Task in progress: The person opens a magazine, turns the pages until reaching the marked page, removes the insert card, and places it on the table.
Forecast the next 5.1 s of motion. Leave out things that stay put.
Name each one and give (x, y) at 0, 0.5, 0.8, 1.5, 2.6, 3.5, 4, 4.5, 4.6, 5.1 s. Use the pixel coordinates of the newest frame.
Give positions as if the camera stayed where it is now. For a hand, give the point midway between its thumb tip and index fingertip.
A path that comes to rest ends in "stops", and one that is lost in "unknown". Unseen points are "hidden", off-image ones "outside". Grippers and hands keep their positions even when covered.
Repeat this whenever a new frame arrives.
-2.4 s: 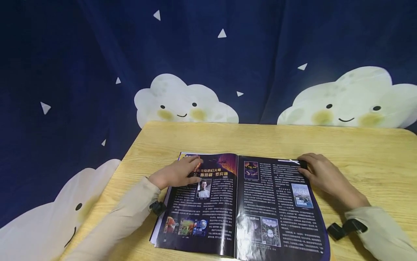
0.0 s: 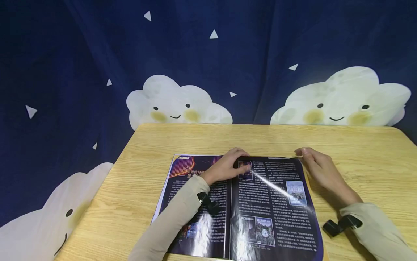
left hand: (252, 161) (249, 165) (247, 170) (234, 173) (234, 195) (241, 176) unknown
right hand: (302, 151) (296, 156) (294, 159) (294, 164) (292, 163) (294, 162) (294, 162) (296, 160) (297, 158) (300, 156)

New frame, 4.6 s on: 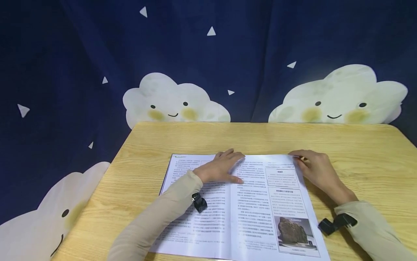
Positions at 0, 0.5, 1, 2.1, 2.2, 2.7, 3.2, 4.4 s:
left hand: (246, 169) (246, 168) (246, 167) (247, 163) (248, 162) (245, 161) (245, 166) (237, 174)
right hand: (295, 157) (298, 154) (300, 151) (303, 147) (301, 148) (290, 160) (290, 163) (290, 163)

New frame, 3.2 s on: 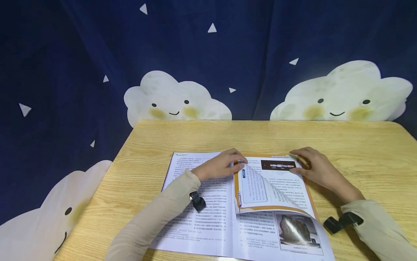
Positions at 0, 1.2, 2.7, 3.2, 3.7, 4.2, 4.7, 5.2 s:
left hand: (247, 164) (239, 172) (246, 171) (246, 170) unknown
right hand: (292, 161) (292, 161) (292, 162) (292, 161) (292, 161) (294, 160) (295, 152) (296, 155)

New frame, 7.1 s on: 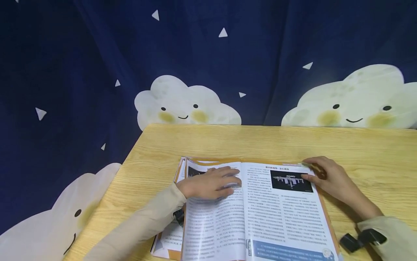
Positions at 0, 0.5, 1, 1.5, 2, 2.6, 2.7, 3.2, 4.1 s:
left hand: (239, 188) (214, 190) (212, 177) (259, 177) (258, 180) unknown
right hand: (304, 169) (304, 169) (303, 169) (304, 168) (304, 169) (304, 168) (305, 167) (307, 165) (311, 156)

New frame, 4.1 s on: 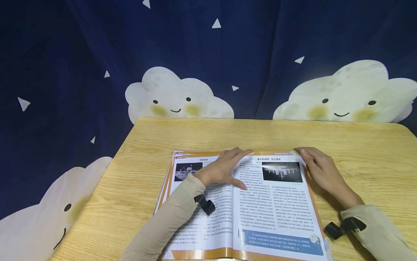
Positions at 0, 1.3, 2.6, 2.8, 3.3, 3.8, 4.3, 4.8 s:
left hand: (251, 170) (248, 156) (248, 170) (246, 172) (237, 179) (230, 187) (228, 186) (226, 190)
right hand: (301, 149) (307, 148) (297, 156) (297, 156) (295, 156) (289, 160) (269, 182) (267, 194)

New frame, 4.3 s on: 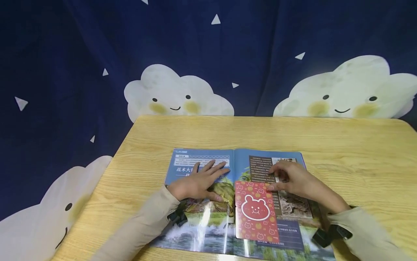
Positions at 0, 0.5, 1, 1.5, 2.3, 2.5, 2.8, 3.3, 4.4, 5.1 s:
red bear card: (256, 212) (256, 212) (255, 209) (256, 203) (259, 195) (259, 195) (262, 194) (262, 193) (270, 191) (292, 187)
right hand: (269, 180) (267, 191) (268, 188) (268, 181) (270, 172) (271, 171) (273, 170) (273, 170) (282, 167) (304, 162)

